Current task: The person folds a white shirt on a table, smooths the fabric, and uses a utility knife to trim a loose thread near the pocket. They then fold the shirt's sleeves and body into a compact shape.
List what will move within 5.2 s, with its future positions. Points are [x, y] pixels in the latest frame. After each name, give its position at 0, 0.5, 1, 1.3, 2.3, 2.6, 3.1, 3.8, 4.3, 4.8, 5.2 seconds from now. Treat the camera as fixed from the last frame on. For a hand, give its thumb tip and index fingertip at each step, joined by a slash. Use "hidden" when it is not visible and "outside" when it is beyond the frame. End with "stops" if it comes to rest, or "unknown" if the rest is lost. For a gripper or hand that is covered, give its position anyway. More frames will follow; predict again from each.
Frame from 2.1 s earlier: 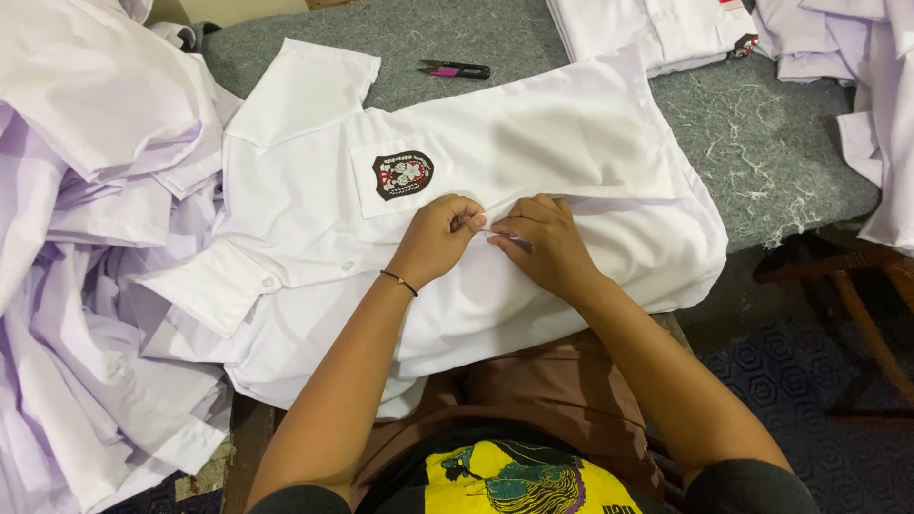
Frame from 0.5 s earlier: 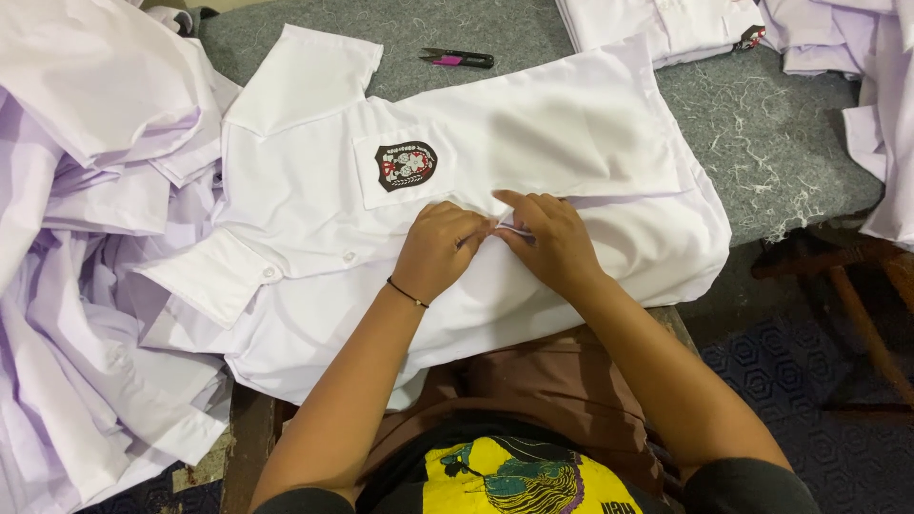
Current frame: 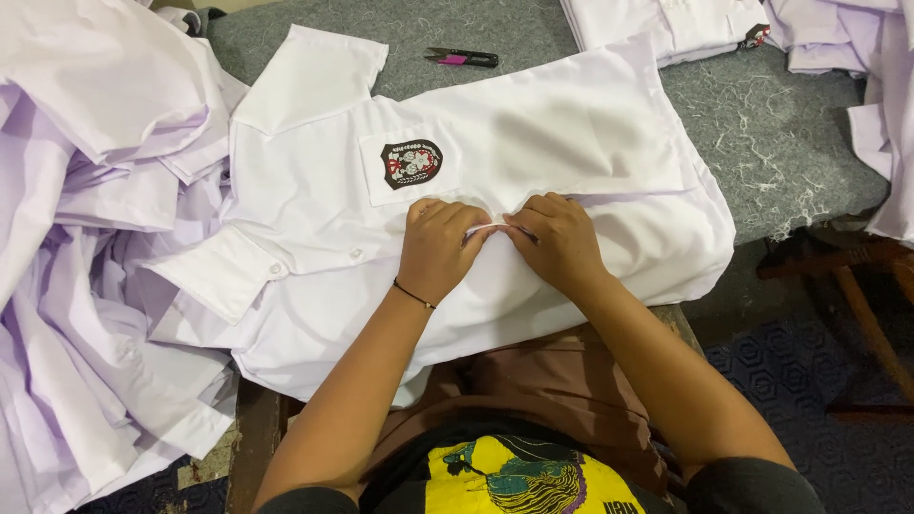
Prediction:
left hand: [488, 228]/[486, 222] [493, 226]/[491, 238] [472, 243]/[482, 238] [478, 247]/[492, 228] [475, 249]/[494, 238] [468, 242]/[479, 233] [444, 243]/[432, 212] [417, 236]/[406, 210] [464, 225]/[471, 192] [575, 185]/[571, 178] [575, 184]/[569, 183]
right hand: [511, 227]/[512, 225] [511, 227]/[514, 228] [530, 227]/[529, 215] [571, 206]/[562, 193] [594, 200]/[590, 186] [620, 190]/[617, 165] [651, 186]/[647, 156] [673, 178]/[667, 169] [643, 195]/[652, 187] [584, 208]/[582, 192] [583, 200]/[588, 184]

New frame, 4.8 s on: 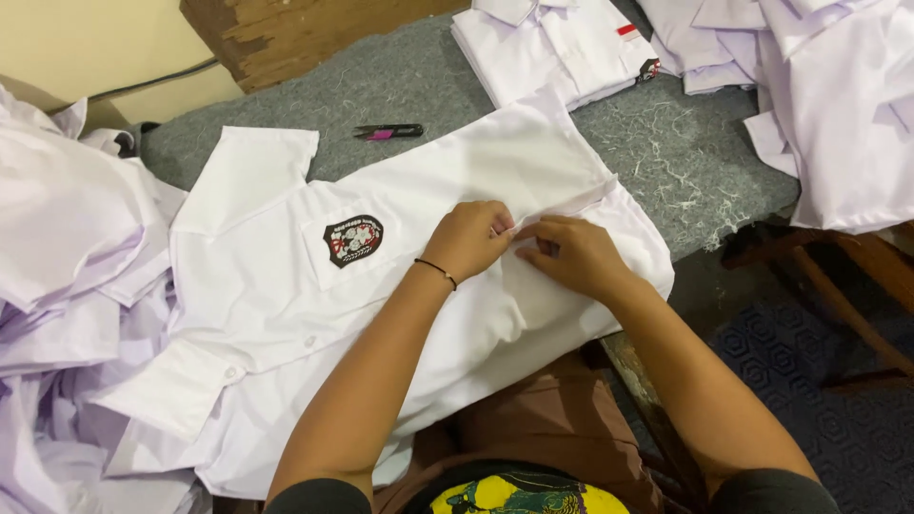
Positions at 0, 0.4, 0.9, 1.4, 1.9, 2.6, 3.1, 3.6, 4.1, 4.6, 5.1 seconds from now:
white short-sleeved shirt with pocket badge: [413, 280] [408, 272] [403, 271] [404, 268] [402, 267] [403, 266] [402, 264] [402, 266] [402, 267] stops
left hand: [510, 236]/[507, 229] [507, 237]/[504, 235] [501, 233]/[505, 234] [504, 241]/[501, 237] [508, 241]/[507, 240] [510, 238]/[508, 237] [510, 241]/[512, 236] [507, 243]/[508, 242] [512, 243]/[505, 240] [510, 248]/[510, 247] [522, 248]/[517, 247]
right hand: [523, 255]/[519, 240] [520, 248]/[522, 233] [522, 250]/[521, 240] [522, 251]/[518, 239] [521, 250]/[523, 236] [516, 246]/[522, 238] [517, 241]/[518, 223] [525, 243]/[530, 244] [530, 237]/[533, 245] [529, 237]/[534, 249] [590, 217]/[581, 189]

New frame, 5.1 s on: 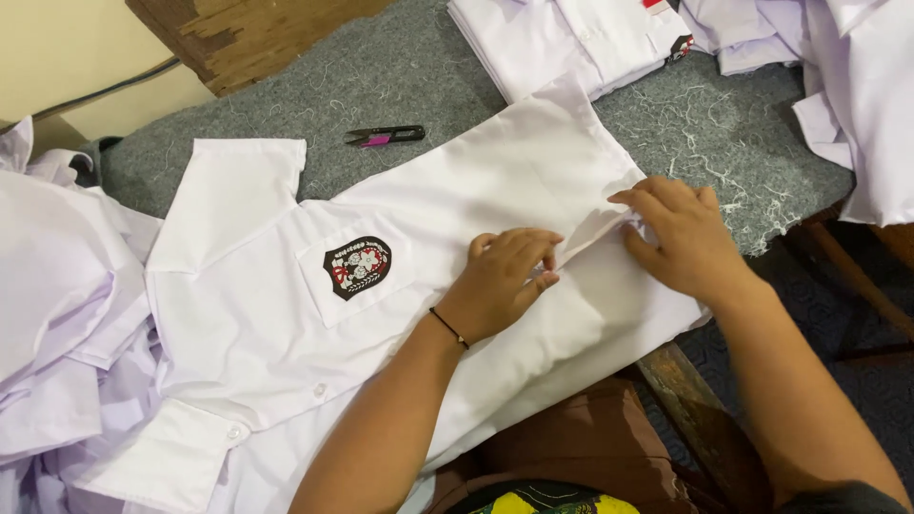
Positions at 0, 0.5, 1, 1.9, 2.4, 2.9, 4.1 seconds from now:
left hand: [556, 275]/[548, 271] [573, 305]/[588, 259] stops
right hand: [630, 232]/[619, 201] [657, 159]/[635, 143] [643, 113]/[662, 73] [576, 99]/[589, 47] [572, 90]/[592, 44] [574, 86]/[604, 34] [536, 166]/[524, 119]

